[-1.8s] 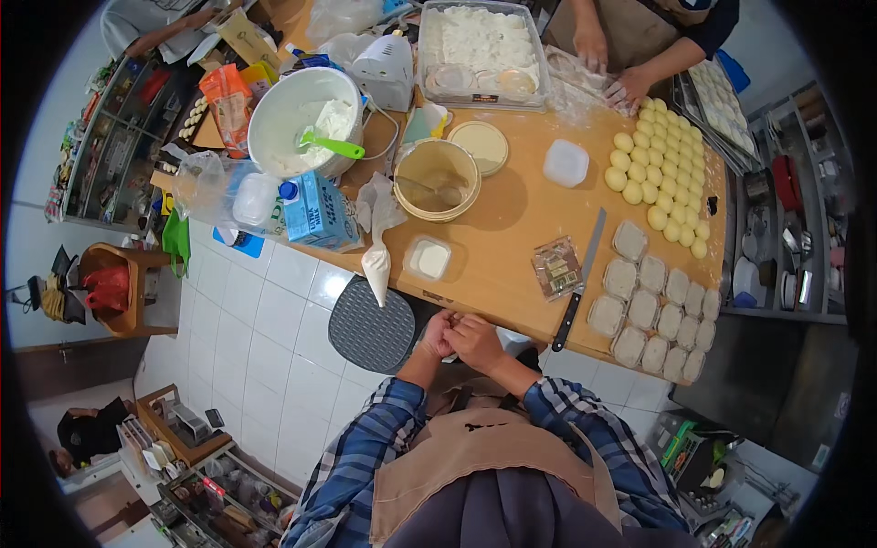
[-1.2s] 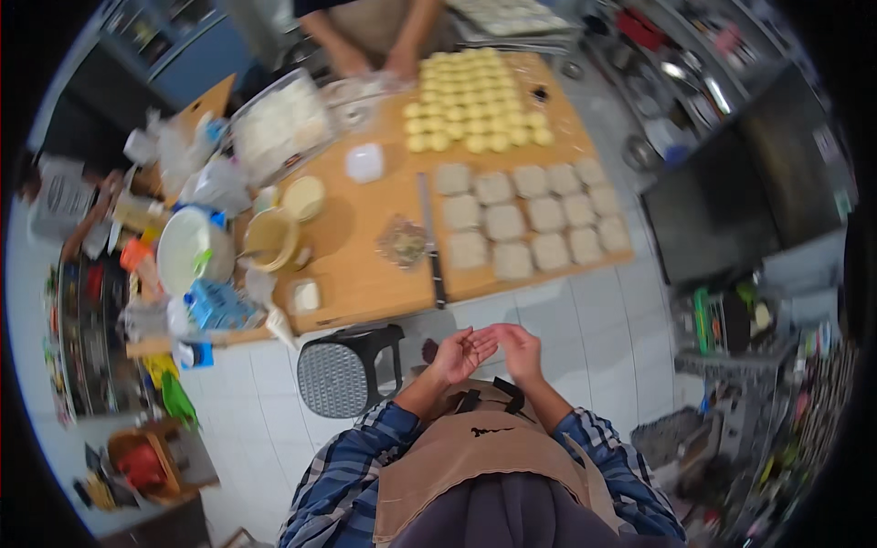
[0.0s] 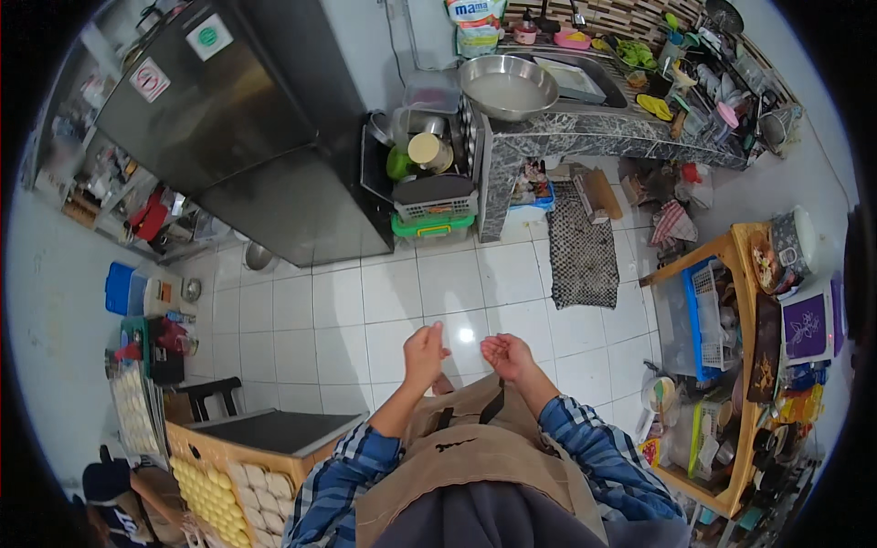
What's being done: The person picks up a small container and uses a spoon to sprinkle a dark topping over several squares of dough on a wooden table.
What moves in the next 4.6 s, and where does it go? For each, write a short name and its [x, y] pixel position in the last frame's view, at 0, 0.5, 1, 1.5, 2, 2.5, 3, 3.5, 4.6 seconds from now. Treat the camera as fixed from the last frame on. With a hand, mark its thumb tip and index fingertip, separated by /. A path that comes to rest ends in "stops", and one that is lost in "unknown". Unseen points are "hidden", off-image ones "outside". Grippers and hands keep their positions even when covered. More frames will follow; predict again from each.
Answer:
left hand: [440, 326]/[441, 346] [392, 318]/[405, 328] [498, 204]/[484, 214] [453, 324]/[431, 301] outside/[382, 544] outside outside outside outside
right hand: [498, 335]/[485, 338] [556, 177]/[542, 190] [534, 158]/[520, 157] [428, 297]/[406, 318] [394, 509]/[398, 514] outside [370, 474]/[370, 467] [399, 482]/[402, 476] [400, 433]/[404, 426]

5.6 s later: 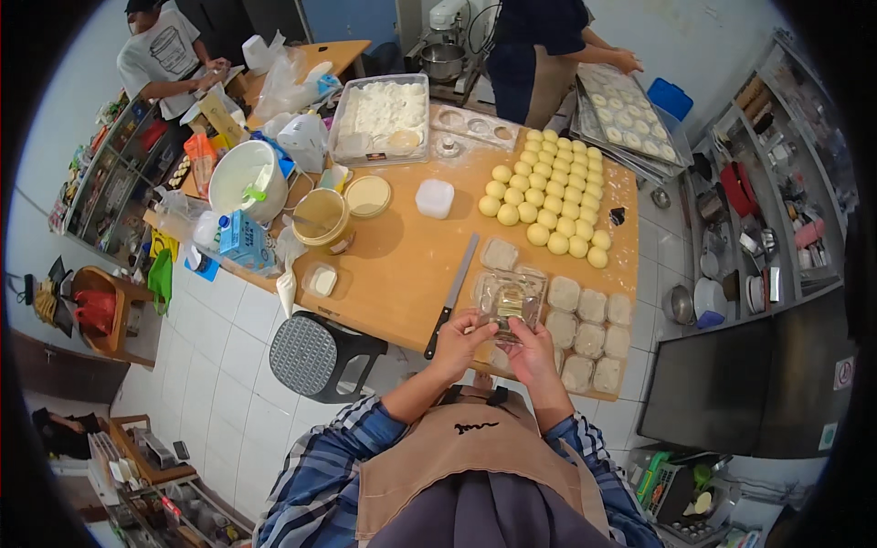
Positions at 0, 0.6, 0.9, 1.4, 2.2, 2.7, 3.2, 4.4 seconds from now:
brown cocoa powder packet: [510, 301] [550, 307] [545, 302] [542, 254] [544, 244] [531, 242] [522, 246] [528, 250]
left hand: [490, 327]/[486, 323] [527, 329]/[527, 336] [522, 329]/[522, 335] [401, 343]/[404, 342] [363, 366]/[364, 366] [412, 299]/[408, 296] [509, 240]/[509, 238] [493, 234]/[493, 236]
right hand: [514, 321]/[510, 311] [561, 318]/[554, 307] [551, 316]/[543, 305] [540, 257]/[546, 245] [539, 246]/[548, 236] [526, 244]/[534, 232] [522, 246]/[526, 235] [530, 252]/[534, 236]

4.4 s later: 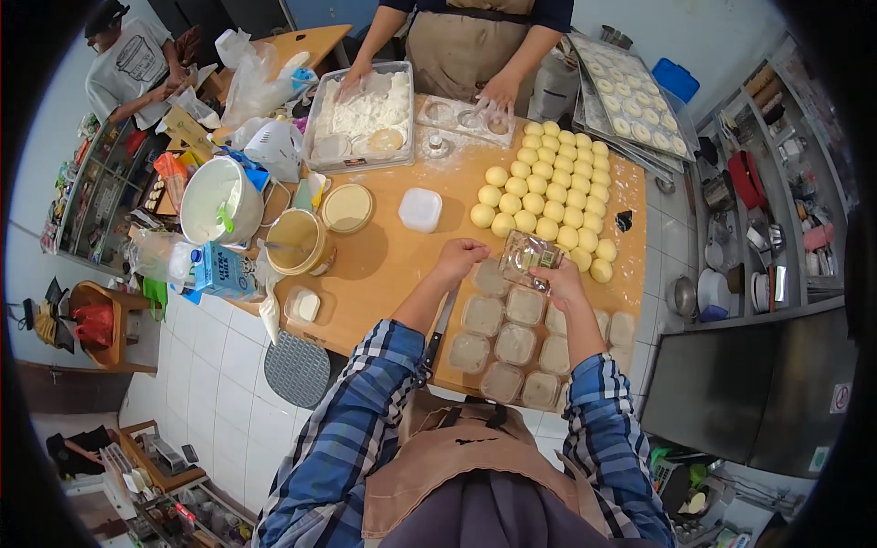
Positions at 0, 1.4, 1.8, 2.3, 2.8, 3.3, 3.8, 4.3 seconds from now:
brown cocoa powder packet: [530, 260] [516, 439] outside outside outside outside outside outside
left hand: [491, 250]/[491, 251] [512, 448]/[508, 448] outside outside outside outside outside outside
right hand: [532, 270]/[536, 251] [509, 466]/[512, 453] outside outside outside outside unknown

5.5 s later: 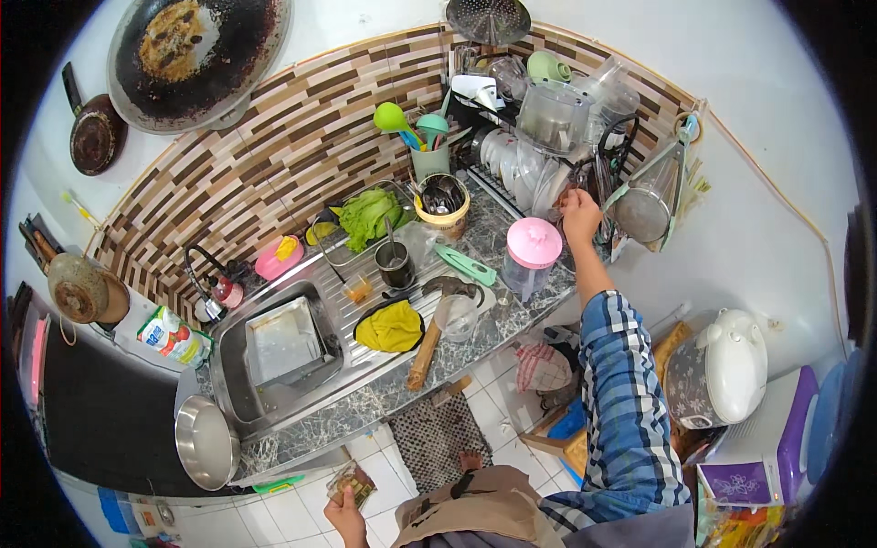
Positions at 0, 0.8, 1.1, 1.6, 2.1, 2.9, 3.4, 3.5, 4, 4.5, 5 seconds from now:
brown cocoa powder packet: [351, 485] [345, 505] outside outside hidden hidden hidden hidden hidden hidden hidden
small metal sieve: hidden [550, 259] [310, 534] outside outside hidden hidden hidden hidden hidden hidden
left hand: [350, 488]/[353, 485] [344, 509]/[346, 505] outside/[313, 547] outside unknown
right hand: [573, 191]/[569, 195] [575, 239]/[569, 243] [336, 508]/[338, 512] outside outside unknown

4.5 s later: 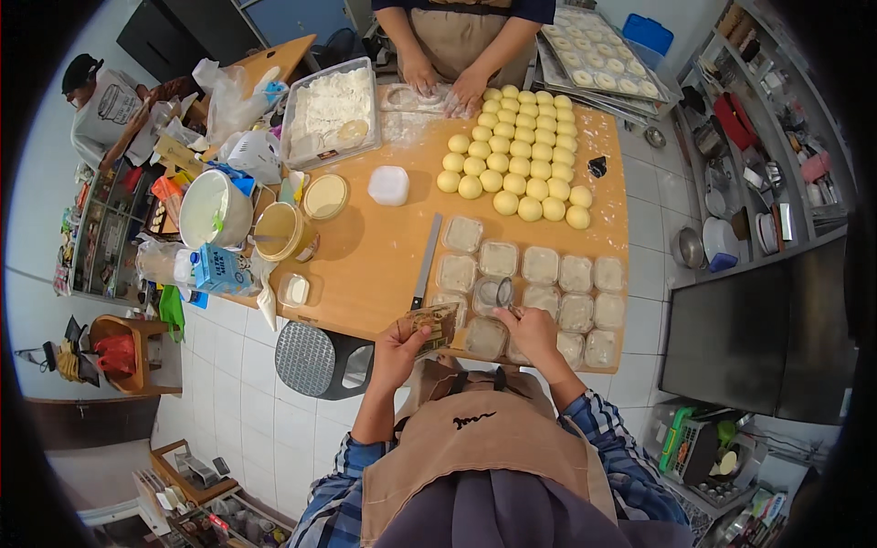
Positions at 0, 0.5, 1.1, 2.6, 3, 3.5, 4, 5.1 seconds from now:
brown cocoa powder packet: [432, 327] [439, 317] [461, 340] [460, 304] [445, 301] [441, 306] [428, 297] [404, 273]
small metal sieve: [504, 295] [508, 307] [504, 290] [520, 257] [503, 255] [503, 243] [509, 247] [490, 270]
left hand: [430, 328]/[432, 325] [429, 324]/[425, 328] [460, 342]/[455, 346] [422, 289]/[425, 286] [409, 278]/[412, 283] [399, 295]/[426, 264] [343, 306]/[400, 266] [391, 288]/[379, 243]
right hand: [495, 312]/[517, 325] [502, 318]/[516, 327] [488, 321]/[491, 315] [496, 298]/[496, 301] [485, 294]/[487, 300] [475, 290]/[475, 294] [469, 286]/[470, 293] [501, 292]/[504, 294]

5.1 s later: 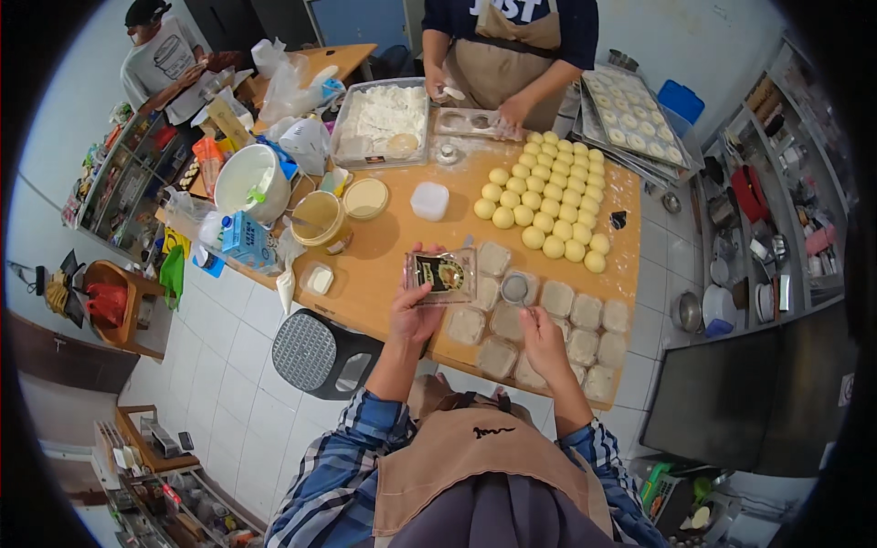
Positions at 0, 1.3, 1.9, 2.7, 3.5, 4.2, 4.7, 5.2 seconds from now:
brown cocoa powder packet: [441, 277] [455, 278] [470, 279] [465, 256] [470, 258] [474, 259] stops
small metal sieve: [515, 290] [505, 303] [503, 307] [497, 285] stops
left hand: [428, 287]/[421, 247] [460, 298]/[433, 251] [476, 302]/[461, 245] [468, 277]/[455, 224] [463, 276]/[460, 239] [459, 274]/[460, 254] stops
right hand: [523, 311]/[523, 316] [517, 298]/[517, 321] [516, 300]/[519, 329] [507, 281]/[510, 315] [509, 279]/[508, 311] stops

